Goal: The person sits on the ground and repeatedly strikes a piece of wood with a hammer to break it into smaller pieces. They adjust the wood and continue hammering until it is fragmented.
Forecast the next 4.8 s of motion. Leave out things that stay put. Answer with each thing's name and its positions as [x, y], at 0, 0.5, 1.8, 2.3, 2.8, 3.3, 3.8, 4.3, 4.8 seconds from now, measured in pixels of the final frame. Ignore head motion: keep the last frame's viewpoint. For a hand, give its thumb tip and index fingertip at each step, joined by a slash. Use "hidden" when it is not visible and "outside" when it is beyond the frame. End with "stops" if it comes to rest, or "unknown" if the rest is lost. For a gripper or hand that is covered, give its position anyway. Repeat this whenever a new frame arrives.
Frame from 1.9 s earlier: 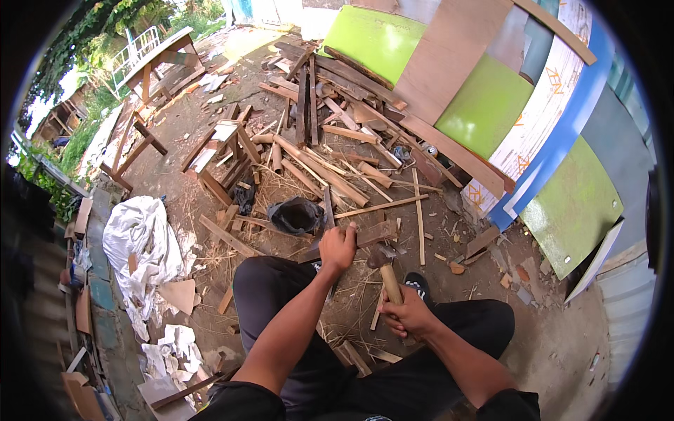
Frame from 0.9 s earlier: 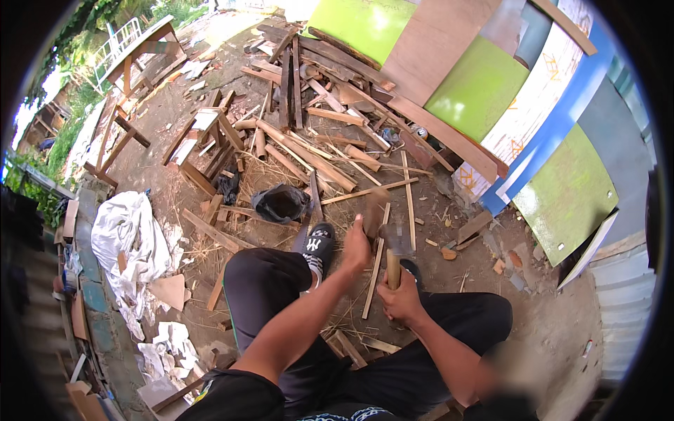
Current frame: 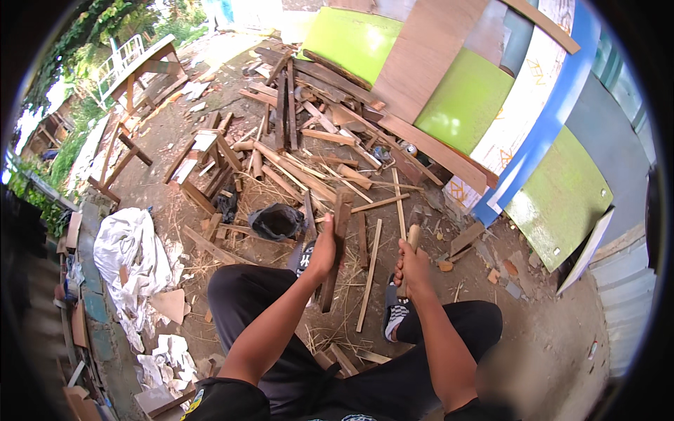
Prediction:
claw hammer with wooden handle: [412, 242] [384, 262] [392, 270] [385, 268] [381, 274] [382, 265] stops
dark brown wooden batten: [335, 250] [324, 202] [332, 219] [340, 218] [335, 230] [338, 220] [343, 223] [348, 222] [349, 220]
left hand: [327, 215]/[343, 249] [330, 186]/[326, 214] [351, 212]/[343, 209] [349, 212]/[334, 228] [339, 219]/[316, 236] [337, 205]/[320, 220] [342, 208]/[325, 221] stops
right hand: [402, 241]/[401, 253] [390, 255]/[368, 267] [398, 262]/[372, 275] [387, 273]/[362, 269] [374, 284]/[382, 293] [371, 273]/[385, 289] [368, 277]/[375, 288] [366, 276]/[372, 286] [364, 274]/[369, 283]

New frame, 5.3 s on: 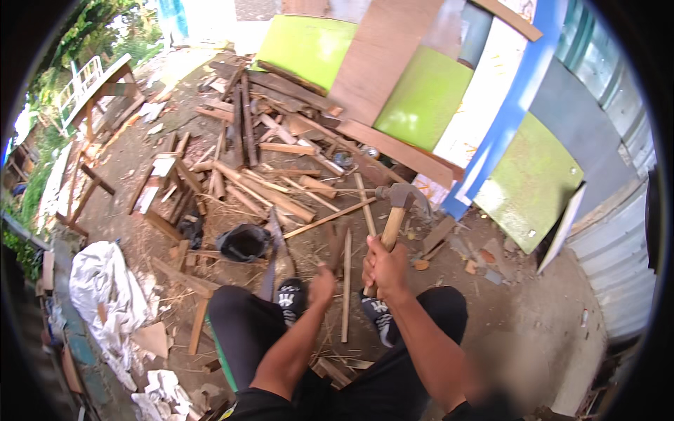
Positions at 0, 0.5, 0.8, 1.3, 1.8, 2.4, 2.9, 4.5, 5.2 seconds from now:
claw hammer with wooden handle: [392, 228] [412, 231] [419, 217] [440, 224] [414, 236] [426, 233] [429, 235] [312, 230] [332, 295]
dark brown wooden batten: [332, 263] [317, 218] [325, 237] [354, 270] [367, 268] [360, 277] [353, 283] [172, 388] [161, 390]
left hand: [309, 255]/[313, 275] [302, 214]/[314, 241] [319, 220]/[318, 262] [349, 255]/[340, 299] [371, 245]/[377, 230] [356, 234]/[380, 231] [341, 223]/[369, 230] [95, 366]/[98, 347] [117, 373]/[122, 366]
right hand: [364, 240]/[369, 251] [396, 230]/[400, 243] [407, 216]/[402, 222] [425, 219]/[418, 213] [398, 233]/[396, 232] [410, 228]/[409, 231] [415, 230]/[415, 234] [299, 197]/[298, 208] [329, 307]/[339, 302]

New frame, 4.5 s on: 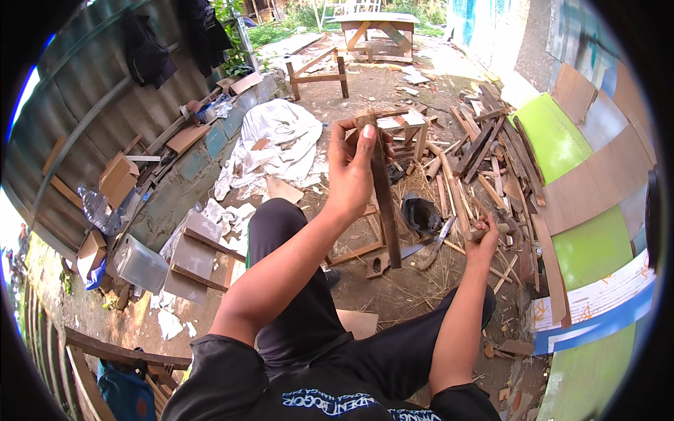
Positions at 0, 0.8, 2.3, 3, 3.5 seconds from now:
claw hammer with wooden handle: [489, 230] [423, 302] [352, 278] hidden hidden
dark brown wooden batten: [382, 189] [284, 206] [277, 203] [296, 248] [305, 272]
left hand: [368, 126]/[368, 126] [269, 164]/[275, 167] [254, 161]/[256, 165] [287, 203]/[288, 200] [304, 231]/[300, 227]
right hand: [492, 212]/[485, 217] [413, 305]/[422, 310] [437, 185]/[440, 167] [346, 228]/[346, 223] [341, 236]/[335, 222]

